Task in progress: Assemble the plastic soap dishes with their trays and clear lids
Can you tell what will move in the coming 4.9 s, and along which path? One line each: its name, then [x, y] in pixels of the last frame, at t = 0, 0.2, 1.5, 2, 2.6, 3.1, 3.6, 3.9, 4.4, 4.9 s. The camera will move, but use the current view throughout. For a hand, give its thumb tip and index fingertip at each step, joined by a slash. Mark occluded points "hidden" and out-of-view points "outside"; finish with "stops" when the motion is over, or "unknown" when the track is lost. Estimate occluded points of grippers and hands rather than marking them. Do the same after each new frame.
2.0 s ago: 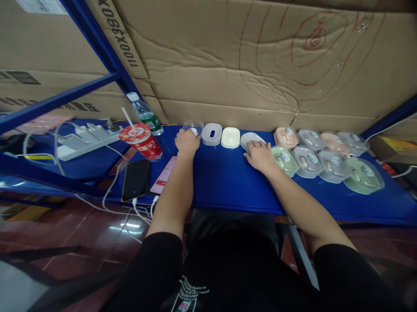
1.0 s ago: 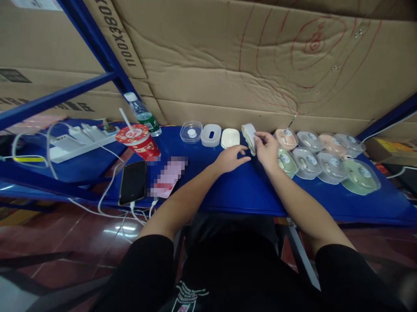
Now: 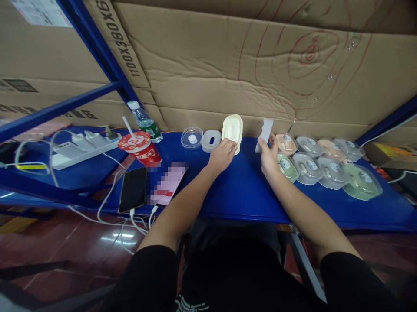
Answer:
gray slotted soap dish: [265, 134] [260, 135] [211, 132] [211, 135] stops
cream soap dish tray: [232, 132] [230, 138] [234, 141] stops
clear plastic lid: [287, 166] [287, 166] [287, 166] [287, 166] [287, 166] [271, 165] [260, 152] [252, 163] [192, 126] [192, 138]
green slotted soap dish: [287, 168] [287, 168] [287, 168] [287, 168] [287, 168] [271, 169] [266, 168] stops
left hand: [236, 148]/[236, 148] [233, 150]/[235, 148] [214, 143]/[218, 139] [214, 146]/[216, 142] [215, 146]/[214, 143] [215, 146]/[214, 143] [239, 154]/[240, 140] [235, 144]/[237, 143] [185, 132]/[176, 129] [182, 133]/[176, 131]
right hand: [260, 138]/[269, 130] [255, 139]/[266, 130] [237, 154]/[248, 134] [235, 157]/[241, 139] [243, 157]/[245, 142] [256, 159]/[258, 143] [253, 161]/[254, 139] [253, 155]/[242, 144] [256, 141]/[255, 136] [251, 151]/[253, 141]

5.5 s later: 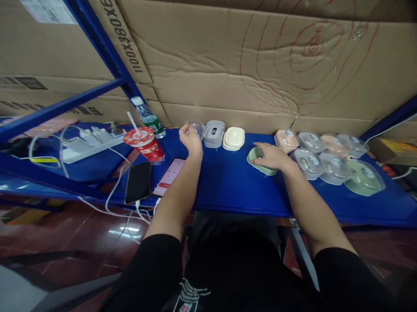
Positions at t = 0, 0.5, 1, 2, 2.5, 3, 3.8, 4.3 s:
green slotted soap dish: [262, 160] [253, 151] [264, 140] [269, 139] [259, 145] [240, 137] [213, 126] [215, 125]
cream soap dish tray: hidden hidden hidden [261, 139] [234, 134] stops
left hand: [190, 126]/[190, 125] [248, 156]/[243, 140] [253, 160]/[252, 152] [250, 153]/[250, 154] [234, 146]/[239, 144] [252, 156]/[252, 150] [217, 136]/[217, 135] [222, 135]/[218, 130]
right hand: [251, 161]/[252, 144] [247, 158]/[247, 137] [263, 135]/[275, 121] [276, 129]/[276, 126] [257, 136]/[262, 130] unknown

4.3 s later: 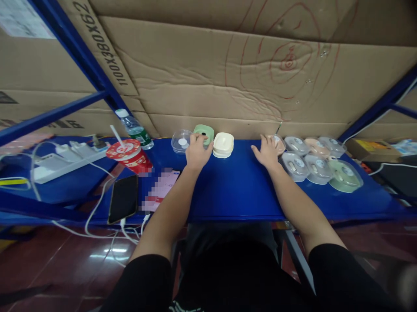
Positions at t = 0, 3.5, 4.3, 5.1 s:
clear plastic lid: [277, 143] [183, 140] stops
peach slotted soap dish: [277, 146] [243, 139] [260, 136] [248, 141]
cream soap dish tray: hidden [240, 142] [226, 127] [225, 141]
left hand: [212, 144]/[208, 139] [230, 155]/[230, 149] [224, 146]/[223, 144] [223, 153]/[224, 145]
right hand: [251, 146]/[259, 136] [250, 140]/[245, 135] [267, 134]/[256, 136] [253, 138]/[246, 143]

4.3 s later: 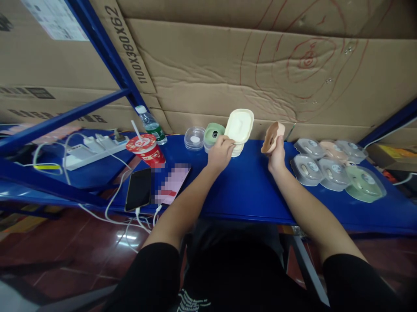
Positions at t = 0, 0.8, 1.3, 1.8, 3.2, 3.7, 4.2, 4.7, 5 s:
peach slotted soap dish: [272, 137] [259, 141] [255, 140] [252, 130] [216, 131] stops
cream soap dish tray: [239, 127] [236, 140] stops
clear plastic lid: [308, 168] [308, 168] [308, 168] [308, 168] [302, 166] [271, 161] [259, 155] [258, 155] [187, 112]
gray slotted soap dish: [307, 172] [307, 172] [307, 172] [307, 172] [301, 169] [271, 165] [260, 166] stops
left hand: [234, 145]/[233, 143] [233, 152]/[234, 145] [247, 156]/[251, 154] [240, 149]/[245, 146] [233, 147]/[230, 133] [243, 156]/[242, 143] [250, 165]/[249, 149] [246, 158]/[248, 153] [197, 130]/[189, 132]
right hand: [280, 134]/[268, 136] [265, 138]/[257, 143] [254, 148]/[257, 131] unknown

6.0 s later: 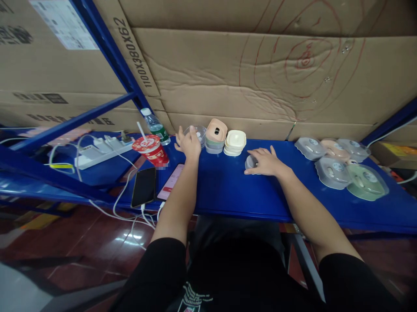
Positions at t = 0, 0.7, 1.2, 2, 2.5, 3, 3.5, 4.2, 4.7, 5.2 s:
gray slotted soap dish: [257, 163] [251, 150] [242, 137] [228, 117] [218, 128] stops
cream soap dish tray: hidden hidden [255, 160] [255, 160] [253, 161] [253, 160] [259, 141] [235, 138] stops
clear plastic lid: [310, 146] [310, 146] [310, 146] [310, 146] [310, 146] [310, 146] [310, 146] [310, 146] [306, 145] [261, 151]
gray slotted soap dish: [309, 149] [309, 149] [309, 149] [309, 149] [309, 149] [309, 149] [309, 149] [309, 149] [306, 149] [261, 154]
left hand: [191, 128]/[197, 131] [249, 153]/[242, 158] [246, 160]/[237, 167] [224, 138]/[220, 130] [223, 139]/[214, 127] [222, 137]/[212, 127] [225, 137]/[213, 126] [224, 138]/[211, 126] [226, 139]/[213, 125] [226, 139]/[215, 127]
right hand: [244, 174]/[247, 153] [243, 164]/[250, 135] unknown

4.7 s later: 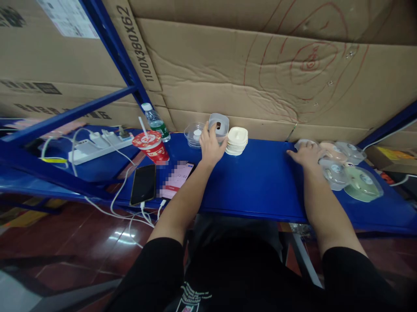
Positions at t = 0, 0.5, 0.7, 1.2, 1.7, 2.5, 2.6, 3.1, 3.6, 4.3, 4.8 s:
clear plastic lid: [306, 147] [262, 151] [263, 148] [262, 147] [209, 118] [197, 133] stops
gray slotted soap dish: [306, 151] [262, 155] [264, 153] [265, 158] [265, 158] [264, 158] [264, 157] [264, 140] [264, 142] [269, 141] [259, 144]
cream soap dish tray: hidden hidden hidden hidden hidden hidden hidden hidden [257, 143] [244, 127] [241, 136]
left hand: [229, 138]/[216, 124] [228, 139]/[217, 125] [229, 139]/[218, 126] [240, 146]/[234, 132] [191, 122]/[190, 119] [187, 130]/[181, 130] [187, 129]/[182, 129] [250, 157]/[247, 152] [257, 160]/[253, 158] [240, 145]/[239, 142] [239, 146]/[242, 135]
right hand: [288, 149]/[300, 143] [257, 161]/[261, 145] [260, 154]/[263, 143] [265, 146]/[262, 143] [267, 141]/[265, 133] [257, 155]/[263, 144] [255, 162]/[261, 147] [259, 147]/[270, 129] [257, 145]/[274, 130] [271, 139]/[275, 131] [259, 145]/[265, 133]

